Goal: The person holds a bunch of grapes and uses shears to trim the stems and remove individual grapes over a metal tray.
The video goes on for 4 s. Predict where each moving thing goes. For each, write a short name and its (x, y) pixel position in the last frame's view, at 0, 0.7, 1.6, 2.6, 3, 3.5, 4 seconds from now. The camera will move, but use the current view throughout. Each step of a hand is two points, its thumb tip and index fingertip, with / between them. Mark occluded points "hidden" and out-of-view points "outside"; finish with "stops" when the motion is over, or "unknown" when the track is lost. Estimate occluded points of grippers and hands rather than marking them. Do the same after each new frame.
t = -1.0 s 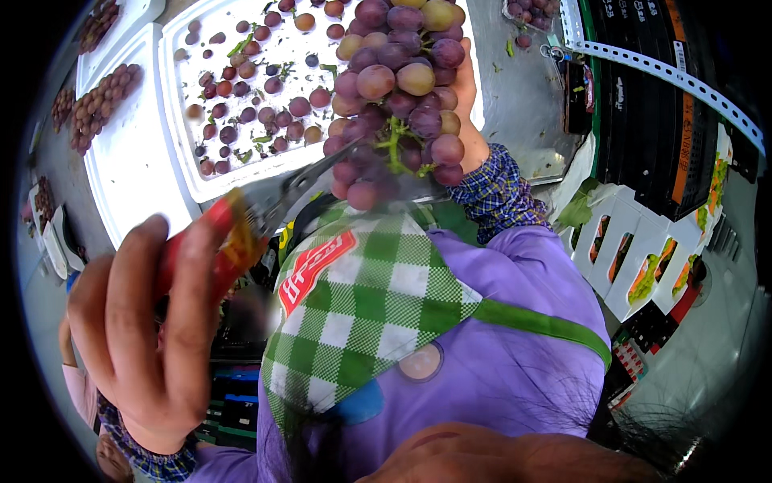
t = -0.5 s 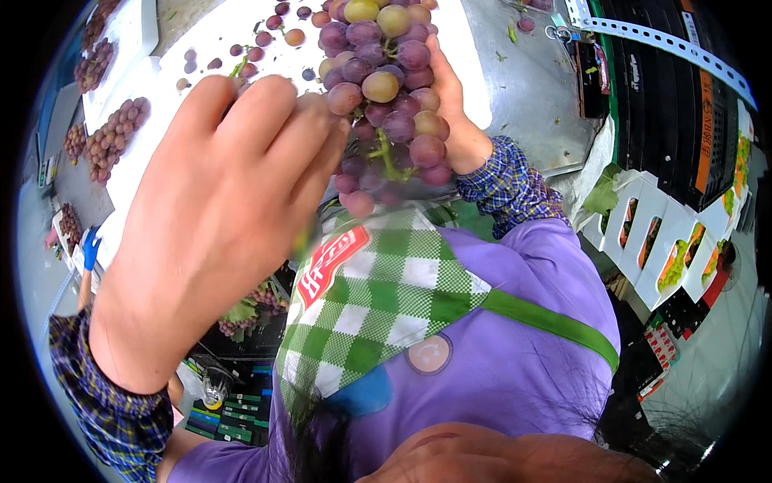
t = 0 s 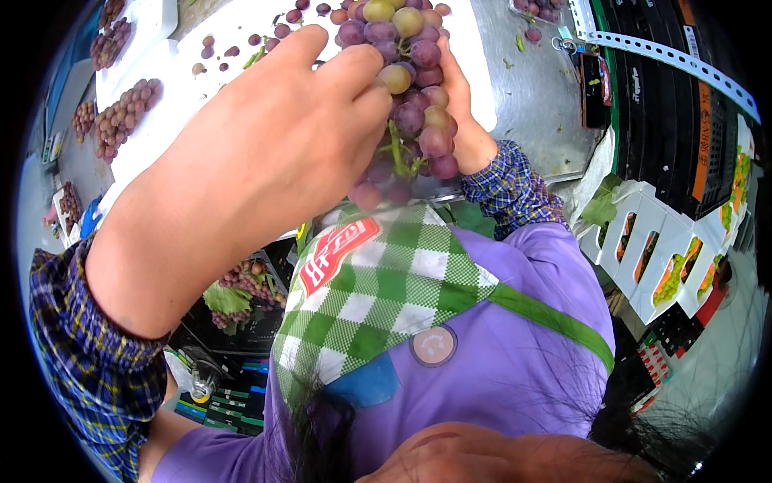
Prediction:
bunch of purple and green grapes: (396, 97) (383, 109) (386, 104) (370, 105) (365, 108) (389, 96) (388, 103)
red-handled shears: hidden hidden (323, 167) (300, 191) (307, 174) (204, 150) (275, 216)
left hand: (324, 139)/(364, 104) (298, 190)/(350, 152) (276, 225)/(313, 164) (276, 223)/(268, 179) (284, 208)/(290, 171) (173, 237)/(156, 176) (279, 240)/(259, 219)
right hand: (449, 32)/(372, 34) (420, 46)/(352, 55) (437, 35)/(364, 38) (407, 41)/(351, 49) (397, 48)/(347, 55) (425, 44)/(364, 51) (442, 48)/(386, 45)

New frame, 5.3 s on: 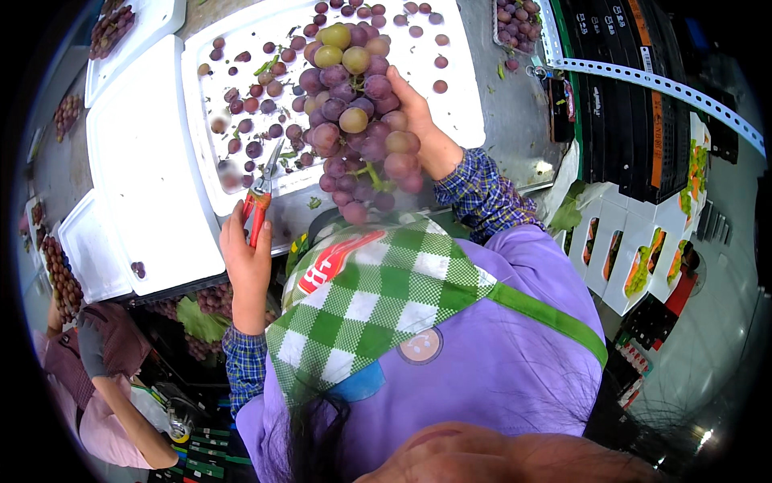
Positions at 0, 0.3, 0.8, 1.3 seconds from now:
bunch of purple and green grapes: (358, 121) (355, 120) (338, 117) (288, 124)
red-handled shears: (259, 196) (263, 175) (264, 196) (267, 218)
left hand: (264, 225)/(242, 203) (272, 206)/(239, 181) (297, 138)/(274, 107) (233, 124)/(268, 105)
right hand: (387, 68)/(346, 76) (386, 68)/(347, 72) (379, 71)/(352, 57) (317, 106)/(319, 47)

